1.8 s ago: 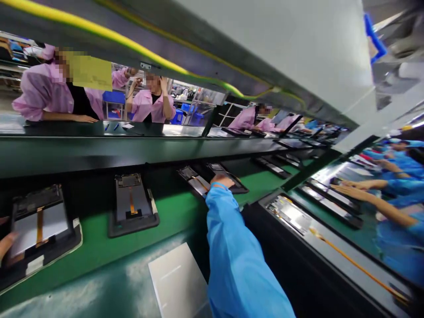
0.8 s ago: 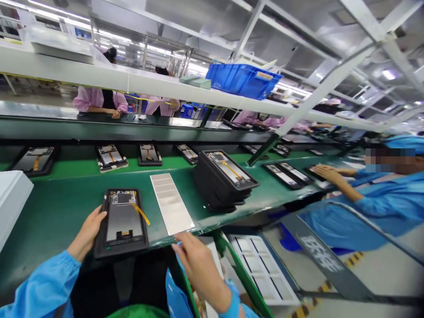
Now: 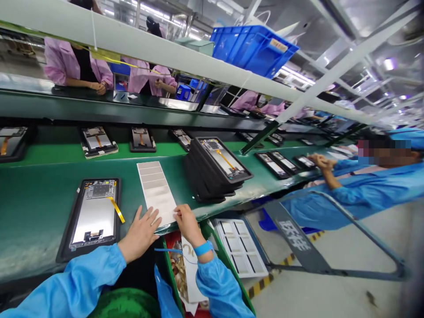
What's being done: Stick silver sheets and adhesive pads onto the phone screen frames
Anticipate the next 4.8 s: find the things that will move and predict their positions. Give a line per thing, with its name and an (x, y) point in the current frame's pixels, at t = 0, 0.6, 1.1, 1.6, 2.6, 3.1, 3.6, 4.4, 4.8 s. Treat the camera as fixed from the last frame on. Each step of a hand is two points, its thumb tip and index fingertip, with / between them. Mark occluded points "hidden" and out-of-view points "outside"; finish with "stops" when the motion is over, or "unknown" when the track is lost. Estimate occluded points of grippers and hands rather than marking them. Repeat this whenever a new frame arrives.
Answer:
silver sheet with black edge: hidden hidden hidden outside outside outside outside outside (74, 238)
small gray adhesive pad: hidden (171, 215) (173, 216) (114, 197) (91, 197) (93, 192) (90, 192) hidden hidden
left hand: (158, 233)/(163, 219) (158, 235)/(163, 219) (159, 235)/(163, 219) (126, 245)/(133, 229) (89, 210)/(96, 198) (88, 206)/(96, 197) (82, 217)/(91, 208) outside (58, 235)/(71, 229)
right hand: (177, 215)/(172, 212) (176, 215)/(173, 213) (179, 214)/(178, 215) (117, 192)/(122, 189) (99, 191)/(97, 190) (99, 190)/(103, 187) (100, 184)/(103, 185) (67, 245)/(51, 241) (99, 249)/(86, 249)

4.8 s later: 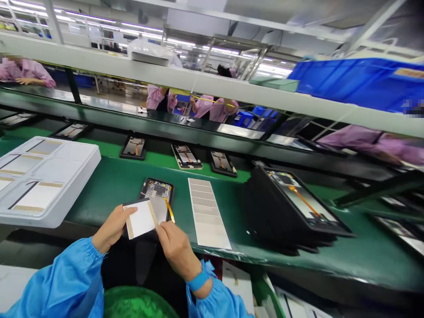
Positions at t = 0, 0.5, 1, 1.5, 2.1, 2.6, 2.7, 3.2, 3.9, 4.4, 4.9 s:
silver sheet with black edge: (140, 218) (155, 229) (158, 230) (162, 236) (184, 265) (170, 257) (158, 256) (144, 221) (155, 216) stops
left hand: (141, 208)/(143, 209) (157, 223)/(160, 225) (157, 222)/(161, 213) (159, 219)/(165, 212) (183, 237)/(193, 239) (160, 239)/(162, 227) (149, 235)/(153, 227) (141, 201)/(142, 198) (152, 198)/(150, 196) stops
right hand: (162, 233)/(153, 228) (177, 241)/(173, 243) (174, 245)/(166, 241) (156, 260)/(153, 267) (248, 306)/(246, 309) (181, 260)/(176, 241) (170, 252)/(167, 235) (173, 209)/(174, 203) (170, 205)/(168, 204) (169, 206)/(164, 202) (166, 206)/(161, 204)

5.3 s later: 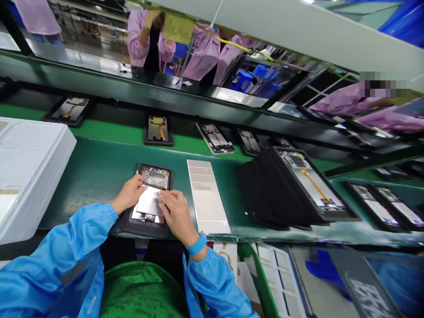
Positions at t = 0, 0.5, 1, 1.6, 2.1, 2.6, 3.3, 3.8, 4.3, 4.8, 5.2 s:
black phone screen frame: (149, 200) (149, 200) (149, 200) (147, 181) (133, 131) (140, 128) (156, 132) stops
black phone screen frame: (250, 142) (250, 142) (250, 142) (250, 142) (250, 142) (264, 122) (153, 202) (142, 204) stops
silver sheet with black edge: (150, 201) (151, 201) (148, 202) (151, 129) stops
small gray adhesive pad: hidden hidden hidden hidden hidden hidden hidden hidden hidden (217, 227) (232, 235)
left hand: (146, 187)/(145, 184) (145, 186)/(145, 184) (143, 187)/(143, 181) (142, 172)/(130, 158) (131, 124)/(121, 122) (140, 125)/(135, 117) (145, 190)/(144, 181) (180, 219)/(188, 209) unknown
right hand: (162, 204)/(157, 200) (170, 198)/(165, 193) (155, 213)/(153, 203) (193, 186)/(195, 169) unknown

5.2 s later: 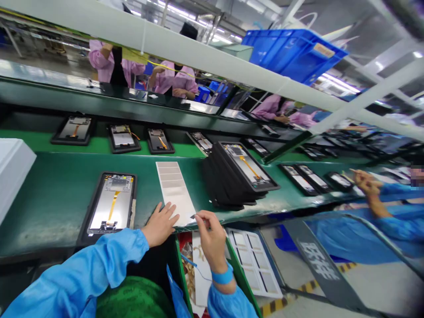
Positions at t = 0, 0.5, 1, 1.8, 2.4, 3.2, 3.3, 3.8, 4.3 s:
silver sheet with black edge: hidden outside outside outside outside (80, 228) (95, 227) (119, 236) (119, 257)
small gray adhesive pad: (193, 216) (117, 185) (109, 190) (114, 185) hidden hidden hidden hidden hidden
left hand: (176, 230)/(182, 215) (103, 210)/(113, 203) (102, 199)/(113, 192) (107, 196)/(114, 191) outside (75, 215)/(81, 212) (88, 215)/(96, 207) (120, 222)/(126, 218) (121, 244)/(131, 233)
right hand: (198, 216)/(196, 217) (123, 186)/(125, 181) (118, 184)/(120, 181) (122, 180)/(121, 179) (124, 187)/(127, 181) (110, 233)/(101, 232) (119, 234)/(117, 239) (141, 251)/(137, 247) (176, 217)/(175, 219)

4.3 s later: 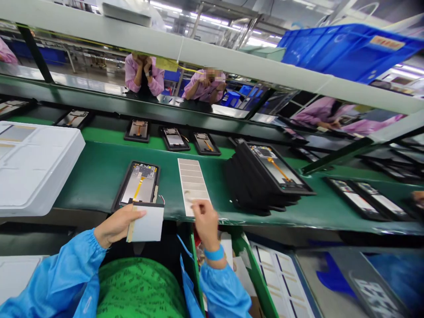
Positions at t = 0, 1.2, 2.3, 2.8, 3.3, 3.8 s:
silver sheet with black edge: (146, 223) (165, 224) (114, 199) (129, 194) (141, 190) (142, 190)
left hand: (149, 210)/(157, 207) (158, 197)/(171, 203) (106, 190)/(106, 185) (123, 185)/(123, 181) (136, 183)/(135, 179) (137, 183)/(135, 179)
right hand: (196, 204)/(194, 206) (233, 257)/(231, 260) (141, 185)/(138, 185) (146, 173)/(142, 168) (156, 174)/(155, 169) (156, 182)/(153, 179)

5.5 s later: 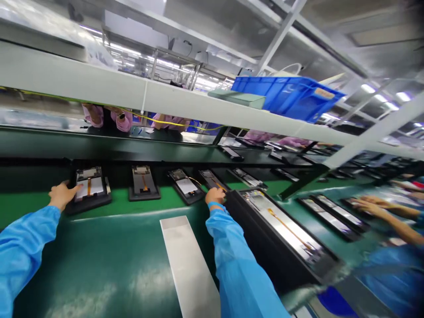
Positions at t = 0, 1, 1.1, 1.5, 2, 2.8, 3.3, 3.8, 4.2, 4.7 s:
black phone screen frame: (89, 188) (89, 210) stops
black phone screen frame: (213, 182) (127, 316) outside outside stops
small gray adhesive pad: hidden hidden hidden hidden outside (105, 317) (81, 297) (85, 288) (88, 286) hidden
left hand: (84, 181)/(72, 180) (111, 312)/(105, 272) outside/(81, 289) outside/(92, 302) outside outside outside/(81, 317) outside/(89, 299) outside/(89, 307) unknown
right hand: (212, 194)/(212, 191) outside outside outside outside (118, 300)/(122, 288) (95, 282)/(94, 279) (98, 278)/(97, 275) (98, 274)/(100, 274) outside/(105, 309)

